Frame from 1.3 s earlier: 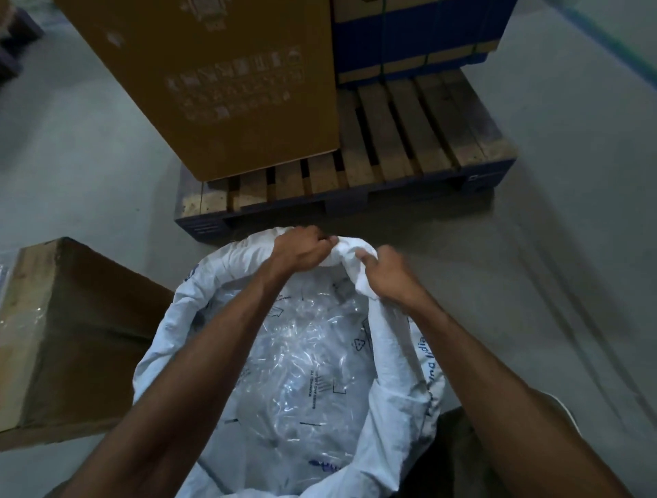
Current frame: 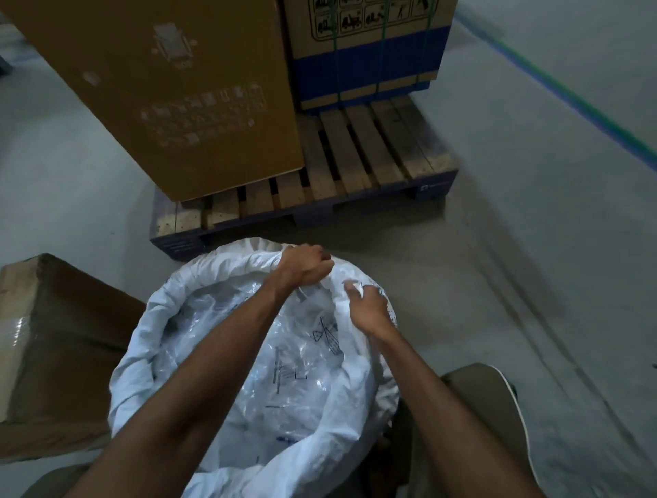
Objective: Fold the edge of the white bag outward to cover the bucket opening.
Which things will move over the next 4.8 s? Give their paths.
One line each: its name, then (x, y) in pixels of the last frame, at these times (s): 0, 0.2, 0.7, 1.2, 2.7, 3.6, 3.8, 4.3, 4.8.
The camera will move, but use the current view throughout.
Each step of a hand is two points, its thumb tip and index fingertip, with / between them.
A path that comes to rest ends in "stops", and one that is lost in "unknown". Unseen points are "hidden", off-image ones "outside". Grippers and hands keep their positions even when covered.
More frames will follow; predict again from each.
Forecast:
white sack filled with clear plastic packets: (255, 375) (256, 378) (257, 378) (262, 376) (256, 394) (244, 444) (247, 450) (247, 480) (242, 477)
left hand: (328, 261)/(318, 273) (348, 273)/(343, 272) (350, 282)/(338, 289) (351, 285)/(345, 288) (336, 464)/(320, 455) outside outside/(269, 492) outside outside
right hand: (348, 283)/(353, 293) (353, 281)/(347, 296) (374, 305)/(374, 318) (361, 310)/(369, 319) (364, 351)/(365, 367) (313, 495)/(308, 448) outside/(295, 484) outside outside

